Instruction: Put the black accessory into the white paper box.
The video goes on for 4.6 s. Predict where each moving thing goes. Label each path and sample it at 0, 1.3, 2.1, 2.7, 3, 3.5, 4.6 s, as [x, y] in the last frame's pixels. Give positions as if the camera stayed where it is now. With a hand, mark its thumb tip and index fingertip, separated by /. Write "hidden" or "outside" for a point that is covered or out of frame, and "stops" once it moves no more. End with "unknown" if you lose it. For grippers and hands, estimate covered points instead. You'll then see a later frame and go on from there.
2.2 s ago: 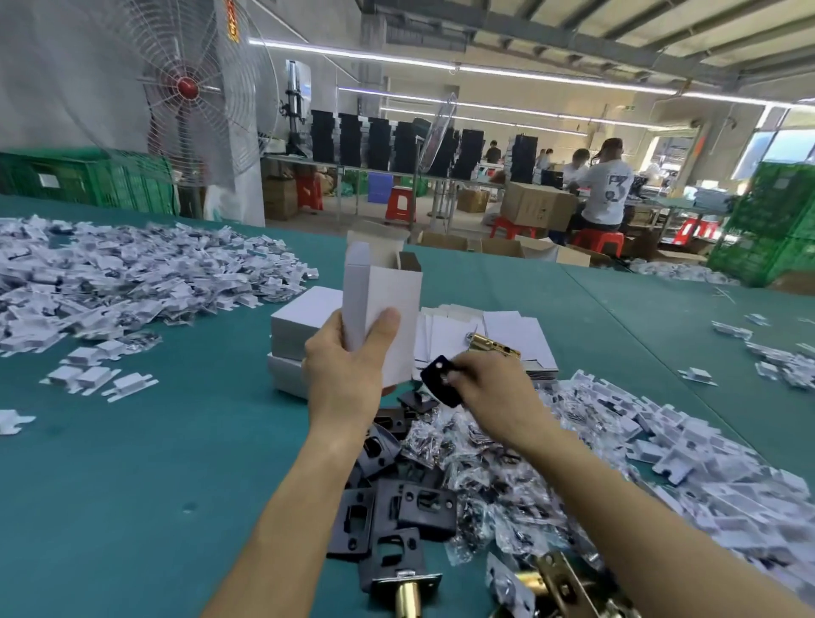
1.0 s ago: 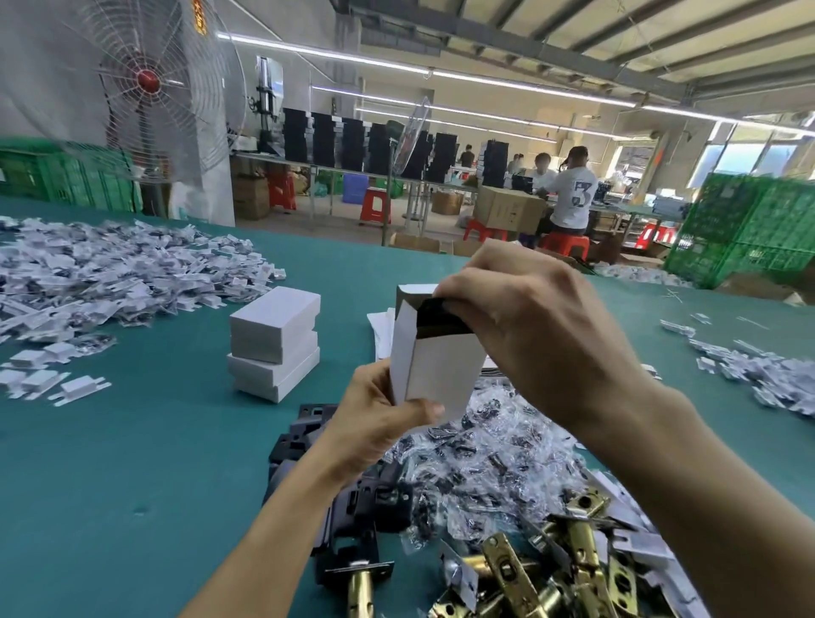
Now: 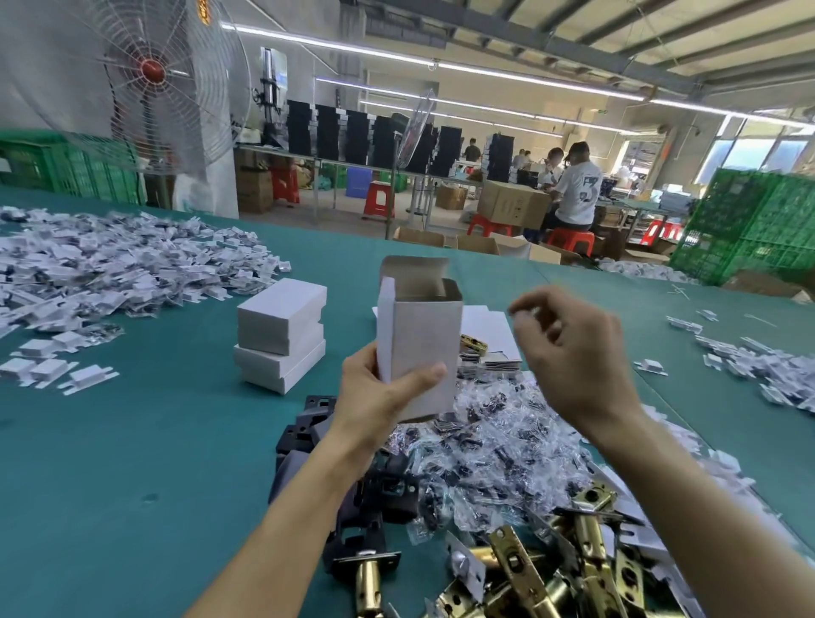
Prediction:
white paper box: [420, 347] [459, 371] [457, 377] [474, 440] [475, 440] [477, 444] [470, 447]
left hand: [452, 371]/[429, 344] [474, 385]/[474, 366] [464, 381]/[473, 363] [489, 400]/[465, 357] [481, 404]/[455, 364] [484, 413]/[479, 391] [484, 414]/[462, 401]
right hand: [516, 307]/[504, 309] [457, 307]/[447, 289] [507, 340]/[506, 311] [501, 415]/[484, 401] [497, 411]/[476, 401] [516, 402]/[533, 396] [488, 425]/[480, 406]

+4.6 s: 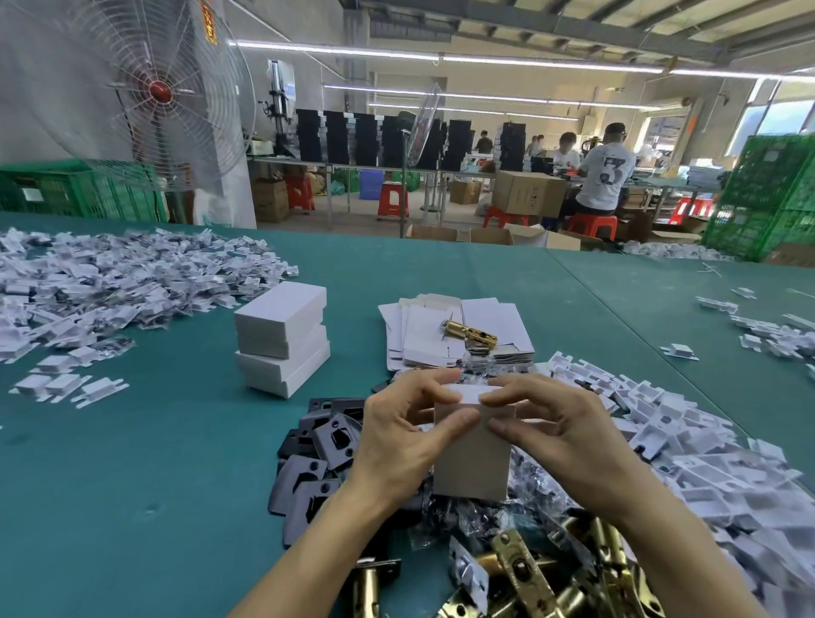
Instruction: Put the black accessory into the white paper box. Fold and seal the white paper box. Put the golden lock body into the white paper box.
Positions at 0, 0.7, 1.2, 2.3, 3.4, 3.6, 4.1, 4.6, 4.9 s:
white paper box: [472, 446] [453, 374] [291, 273] [279, 290] stops
white paper box: [428, 331] [428, 331] [428, 331] [428, 331] [429, 317] [430, 316] [421, 303] [425, 300] [433, 294]
golden lock body: [469, 334] [469, 334] [469, 334] [469, 334] [485, 311] [487, 312] [466, 313] [447, 323] [447, 322]
left hand: [482, 410]/[459, 397] [422, 358]/[410, 351] [275, 263]/[237, 250] [398, 331]/[393, 325] [461, 336]/[436, 345] [434, 341]/[440, 338] [413, 325]/[418, 328] [415, 326]/[415, 326] [400, 296]/[403, 318]
right hand: [489, 421]/[477, 401] [498, 376]/[502, 355] [464, 403]/[458, 377] [469, 392]/[463, 400] [496, 322]/[499, 326] [501, 327]/[506, 331] [483, 325]/[482, 316] [465, 336]/[462, 328] [463, 342]/[467, 322]

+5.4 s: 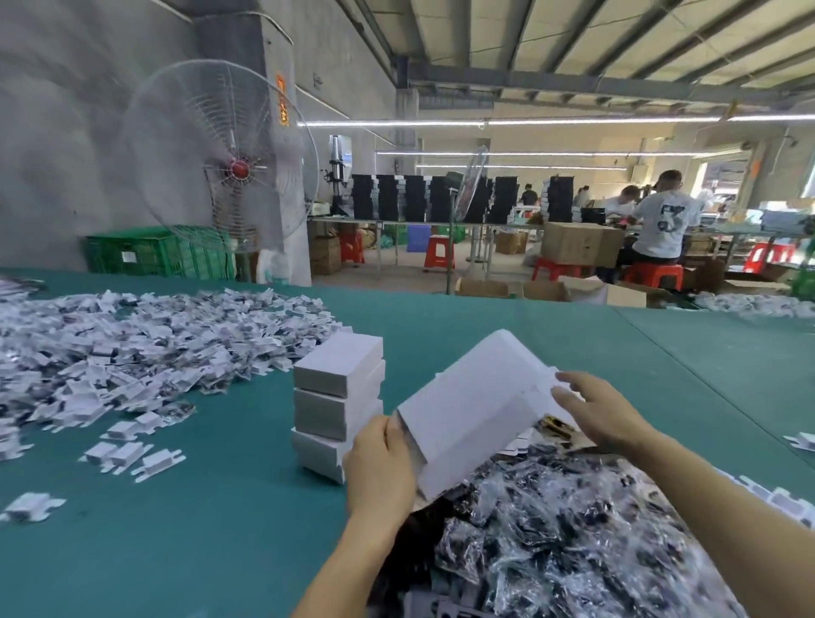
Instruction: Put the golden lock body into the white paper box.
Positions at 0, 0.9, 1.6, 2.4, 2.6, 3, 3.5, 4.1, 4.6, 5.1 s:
white paper box: [474, 410] [566, 448] [511, 530] [545, 566] [553, 573] [573, 571] [574, 513] [560, 499] [540, 486] [520, 408]
left hand: [386, 412]/[401, 444] [544, 474]/[509, 377] [543, 521]/[545, 458] [567, 506]/[539, 481] [574, 514]/[543, 479] [606, 517]/[537, 463] [628, 563]/[539, 422] [604, 529]/[507, 384] [603, 506]/[543, 431] [494, 386]/[541, 429]
right hand: [556, 387]/[554, 378] [596, 444]/[612, 444] [552, 472]/[542, 421] [558, 493]/[550, 491] [591, 465]/[577, 453] [577, 472]/[581, 457] [580, 467]/[581, 464] [566, 469]/[547, 449] [542, 499]/[518, 455] [561, 484]/[583, 402]

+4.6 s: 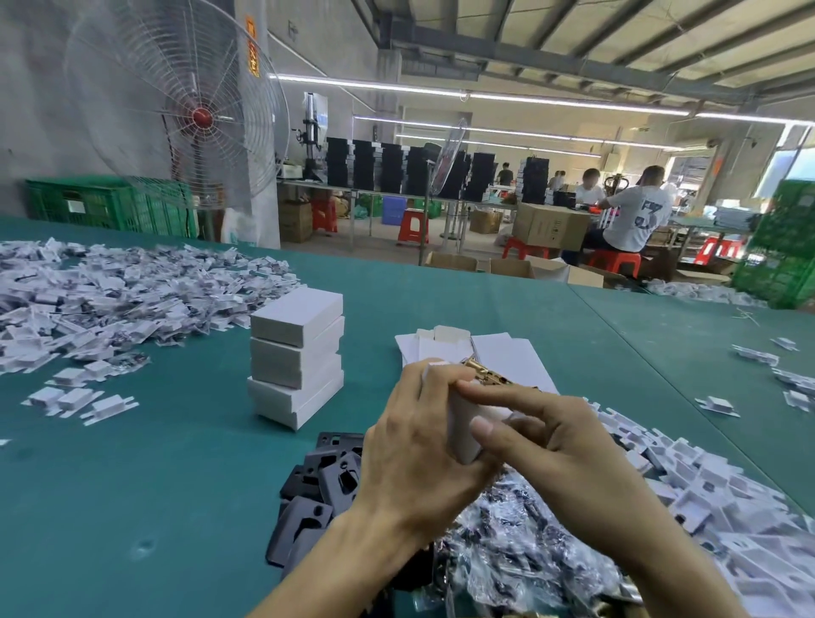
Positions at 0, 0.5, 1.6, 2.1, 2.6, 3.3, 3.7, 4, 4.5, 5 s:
white paper box: [469, 418] [459, 352] [411, 355] [439, 383] [438, 384] [445, 399] [479, 419] [489, 409] [489, 403] [468, 392]
golden lock body: hidden hidden hidden hidden [543, 498] [548, 464] [526, 363] [540, 339] [523, 343] hidden
left hand: [520, 433]/[476, 371] [434, 329]/[479, 375] [459, 383]/[420, 328] [486, 398]/[442, 352] [471, 392]/[433, 381] [452, 410]/[444, 392] [488, 441]/[484, 412] [492, 442]/[487, 403] [506, 436]/[492, 399] [493, 419]/[480, 386]
right hand: [469, 428]/[450, 388] [486, 414]/[509, 342] [532, 536]/[521, 521] [556, 603]/[572, 586] [569, 454]/[568, 458] [537, 494]/[533, 449] [508, 352]/[553, 305] [520, 320]/[589, 288] [492, 348]/[523, 336] [656, 475]/[633, 454]

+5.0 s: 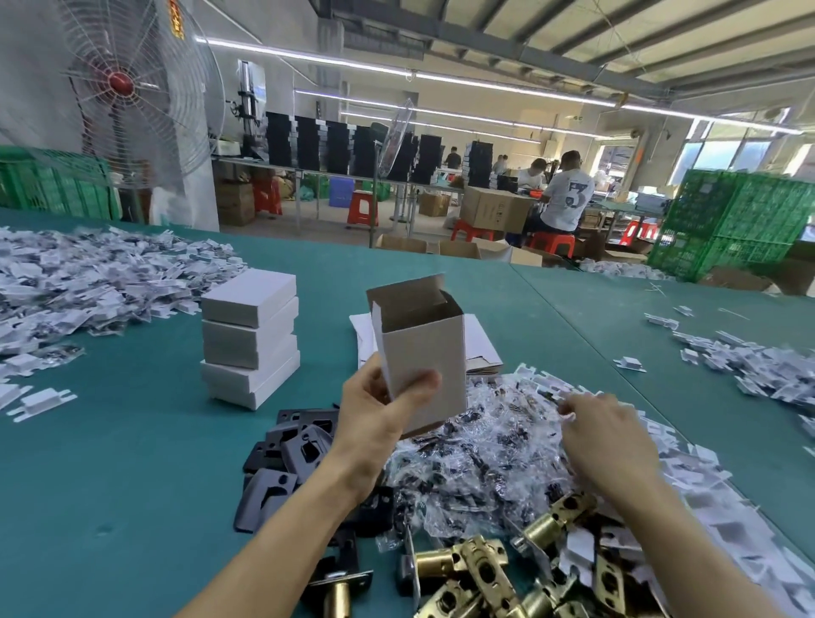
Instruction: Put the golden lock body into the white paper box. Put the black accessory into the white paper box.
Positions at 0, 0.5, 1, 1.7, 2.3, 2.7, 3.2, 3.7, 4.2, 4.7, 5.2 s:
white paper box: [420, 357] [431, 365] [435, 382] [444, 389] [430, 376] [433, 377] [452, 390] [451, 407] [446, 393] [449, 391] [427, 367]
small white plastic insert: hidden hidden [495, 350] [473, 350] hidden hidden hidden hidden hidden hidden hidden
small clear bag of screws: hidden hidden hidden hidden hidden hidden hidden hidden [486, 403] [499, 363] [444, 356]
left hand: [442, 378]/[431, 352] [456, 410]/[447, 384] [458, 418]/[446, 397] [464, 422]/[451, 404] [446, 399]/[433, 398] [447, 399]/[431, 395] [449, 420]/[451, 392] [452, 436]/[450, 399] [449, 433]/[434, 419] [460, 430]/[447, 400] [448, 403]/[437, 374]
right hand: [578, 420]/[560, 406] [628, 440]/[598, 426] [513, 323]/[501, 312] [491, 364]/[465, 347] [484, 348]/[468, 333] [473, 378]/[450, 355] [465, 408]/[454, 392] [461, 440]/[456, 400] [468, 423]/[464, 400] [493, 367]/[508, 358] [450, 360]/[449, 349]

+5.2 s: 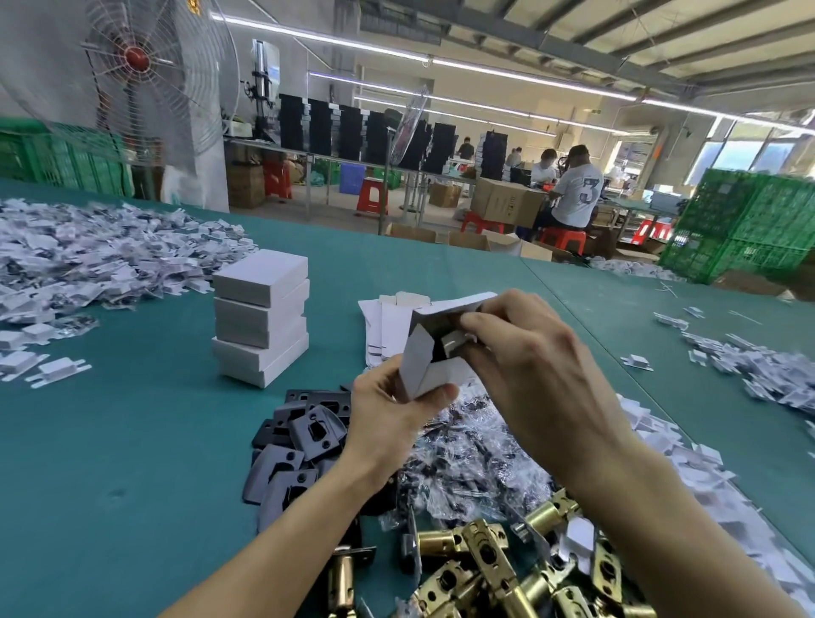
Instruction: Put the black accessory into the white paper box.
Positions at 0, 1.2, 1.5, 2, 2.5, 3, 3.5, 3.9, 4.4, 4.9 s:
white paper box: [437, 353] [422, 342] [437, 349] [359, 291] [337, 293] [347, 292] [394, 328] [405, 348] [429, 360] [427, 365]
black strike plate: hidden hidden hidden hidden hidden [394, 382] [448, 444] [476, 308] [436, 315] [431, 324]
left hand: [457, 389]/[446, 361] [450, 368]/[436, 366] [452, 378]/[437, 386] [378, 315]/[360, 310] [357, 307]/[338, 303] [366, 310]/[349, 302] [410, 349]/[396, 330] [420, 365]/[411, 354] [438, 385]/[435, 366] [449, 392]/[439, 374]
right hand: [462, 346]/[461, 335] [469, 312]/[459, 294] [481, 315]/[467, 315] [423, 408]/[409, 408] [304, 443]/[306, 409] [374, 403]/[385, 367] [454, 438]/[454, 430] [488, 299]/[472, 277] [443, 307]/[426, 295] [435, 309]/[412, 304]

